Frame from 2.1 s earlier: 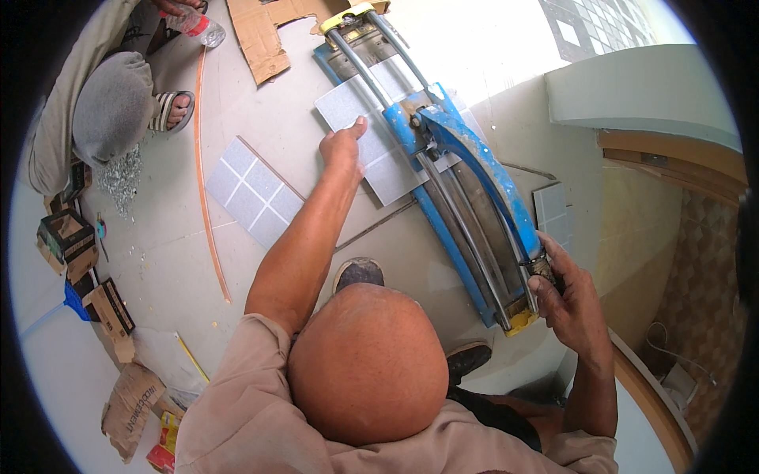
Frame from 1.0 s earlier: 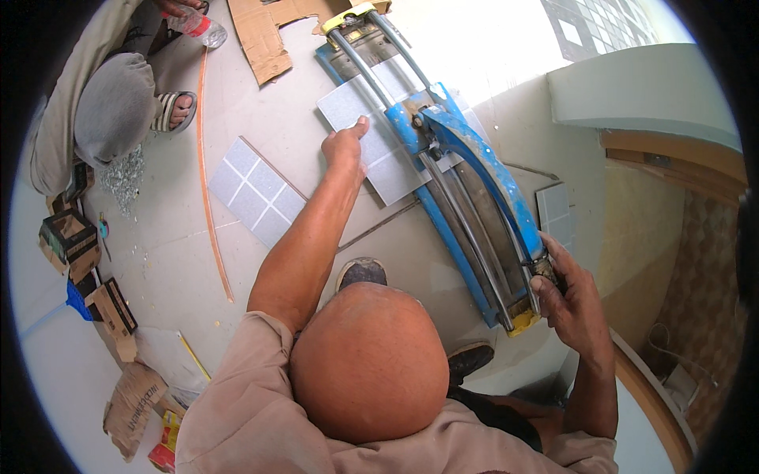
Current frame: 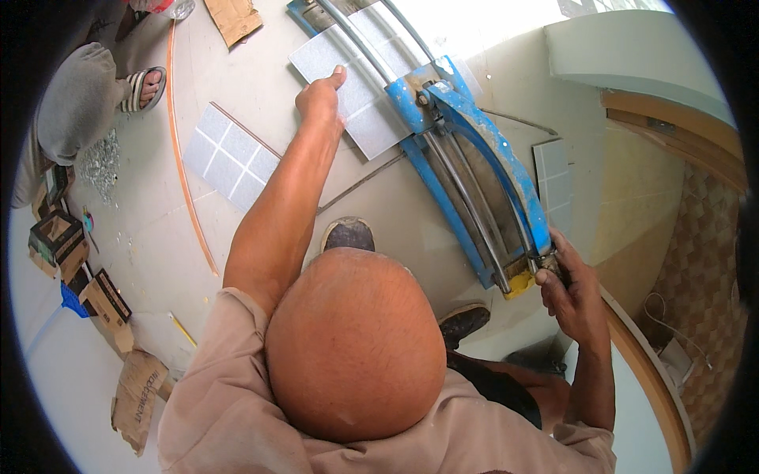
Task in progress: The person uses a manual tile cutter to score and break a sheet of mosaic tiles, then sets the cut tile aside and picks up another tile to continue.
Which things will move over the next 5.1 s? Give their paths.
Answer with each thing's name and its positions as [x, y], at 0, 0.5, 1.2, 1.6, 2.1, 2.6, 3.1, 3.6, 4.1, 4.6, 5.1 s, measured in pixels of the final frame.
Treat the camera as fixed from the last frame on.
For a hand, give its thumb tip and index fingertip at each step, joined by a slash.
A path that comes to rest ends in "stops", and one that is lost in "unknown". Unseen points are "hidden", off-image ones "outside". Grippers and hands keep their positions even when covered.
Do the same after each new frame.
blue tile cutter lever handle: [502, 160] [506, 157] [505, 158] [501, 142] [432, 27] [419, 7] [423, 7] [421, 9] [446, 47] [502, 172] [496, 172]
right hand: [541, 275]/[547, 228] [539, 274]/[546, 227] [539, 273]/[549, 227] [542, 259]/[545, 211] [487, 121]/[485, 81] [472, 88]/[473, 53] [482, 97]/[480, 61] [478, 97]/[476, 60] [508, 154]/[505, 106] [540, 274]/[544, 247] [529, 270]/[532, 243]

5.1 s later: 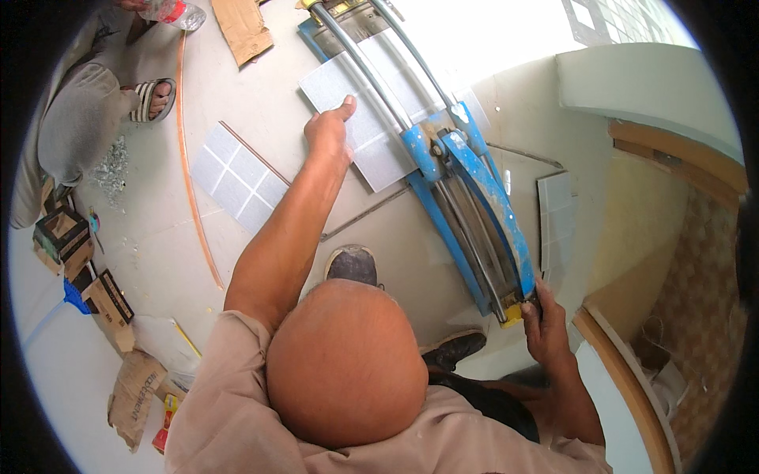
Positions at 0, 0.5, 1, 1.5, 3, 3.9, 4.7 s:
blue tile cutter lever handle: [498, 207] [455, 105] [420, 30] [429, 51] [402, 60] stops
grey grid-pattern tile: [361, 120] [362, 123] [359, 118] [363, 119] [253, 183] [252, 181] [242, 181]
narrow grey tile offcut: hidden hidden hidden hidden [475, 105] [568, 238] [604, 204]
left hand: [354, 97]/[345, 100] [356, 105]/[345, 110] [356, 103]/[347, 109] [361, 106]/[353, 111] [221, 184]/[221, 190] [259, 174]/[212, 206] [257, 156]/[200, 178]
right hand: [524, 304]/[529, 278] [498, 210]/[501, 181] [478, 106]/[476, 81] [474, 151]/[485, 140] [461, 115]/[467, 109] [569, 263]/[569, 260] [538, 236]/[581, 221]

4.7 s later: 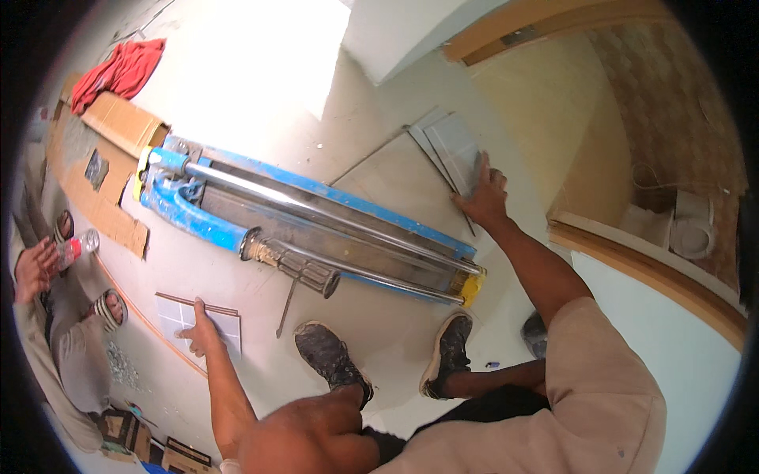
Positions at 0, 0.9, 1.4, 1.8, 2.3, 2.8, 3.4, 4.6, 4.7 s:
left hand: [200, 299]/[177, 337] outside outside outside outside outside outside outside outside
right hand: [453, 199]/[485, 153] [577, 379]/[576, 369] [676, 173]/[651, 143] [629, 400]/[604, 377] outside outside outside outside outside

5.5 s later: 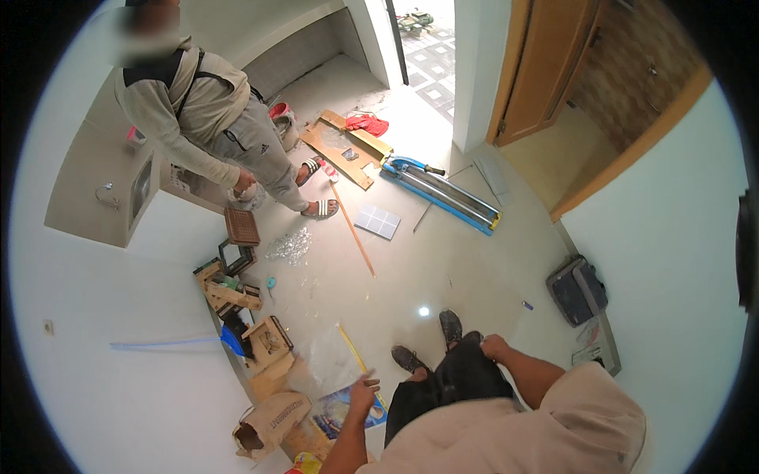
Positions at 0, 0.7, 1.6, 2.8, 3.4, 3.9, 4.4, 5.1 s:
left hand: [375, 387]/[373, 376] [426, 406]/[408, 399] [432, 398]/[415, 394] [434, 400]/[418, 398] unknown
right hand: [472, 349]/[481, 346] [451, 401]/[461, 383] [462, 386]/[467, 371] [460, 386]/[467, 367] [460, 387]/[466, 370] [459, 389]/[468, 375] [455, 387]/[463, 371] [461, 389]/[469, 374]

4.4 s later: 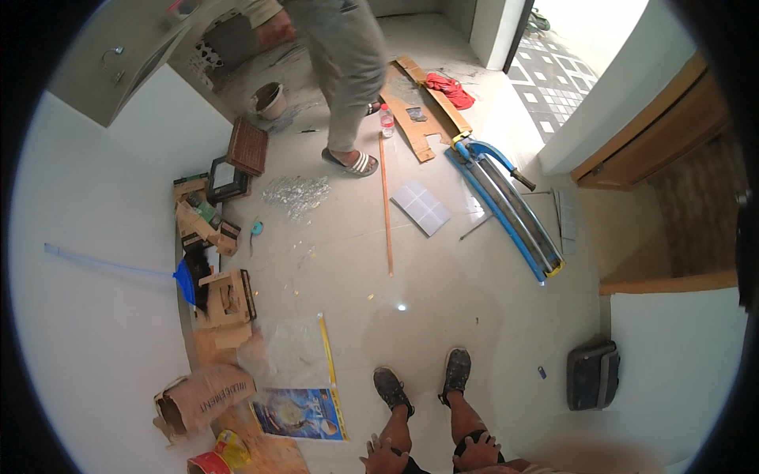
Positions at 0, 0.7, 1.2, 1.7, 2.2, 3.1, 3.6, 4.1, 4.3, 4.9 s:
left hand: [410, 454]/[387, 438] [411, 456]/[389, 442] [412, 456]/[390, 442] [412, 456]/[390, 442] [410, 455]/[388, 440] [408, 453]/[389, 440] [389, 430]/[386, 423] [345, 407]/[341, 411] [326, 384]/[323, 385] [261, 246]/[247, 239]
right hand: [456, 457]/[470, 439] [458, 457]/[473, 441] [456, 455]/[474, 437] [461, 455]/[476, 440] [457, 457]/[474, 441] [460, 454]/[475, 436] [468, 410]/[475, 399] [415, 409]/[423, 413] [396, 281]/[398, 282] [355, 200]/[362, 185]

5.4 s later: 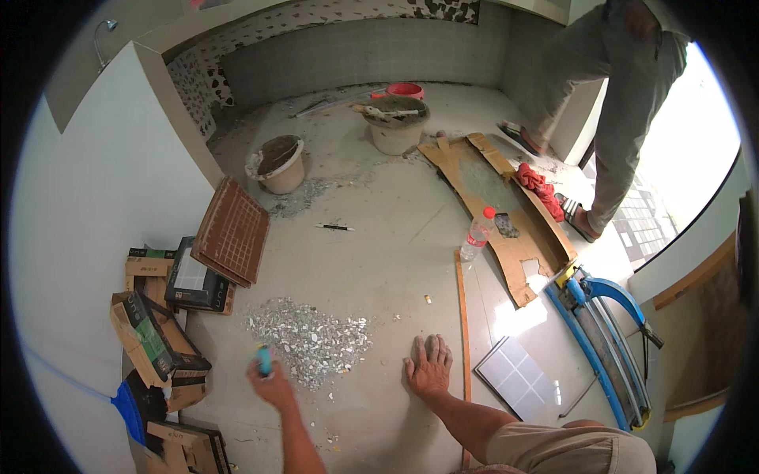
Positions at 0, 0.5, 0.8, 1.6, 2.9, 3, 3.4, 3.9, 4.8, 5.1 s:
small teal and pink tape measure: [264, 360] [418, 218] [450, 205] [450, 205] [450, 205] hidden hidden hidden hidden hidden
left hand: [274, 358]/[258, 356] [405, 228]/[392, 227] [315, 323]/[311, 331] [280, 419]/[268, 427] [281, 424]/[272, 427] stops

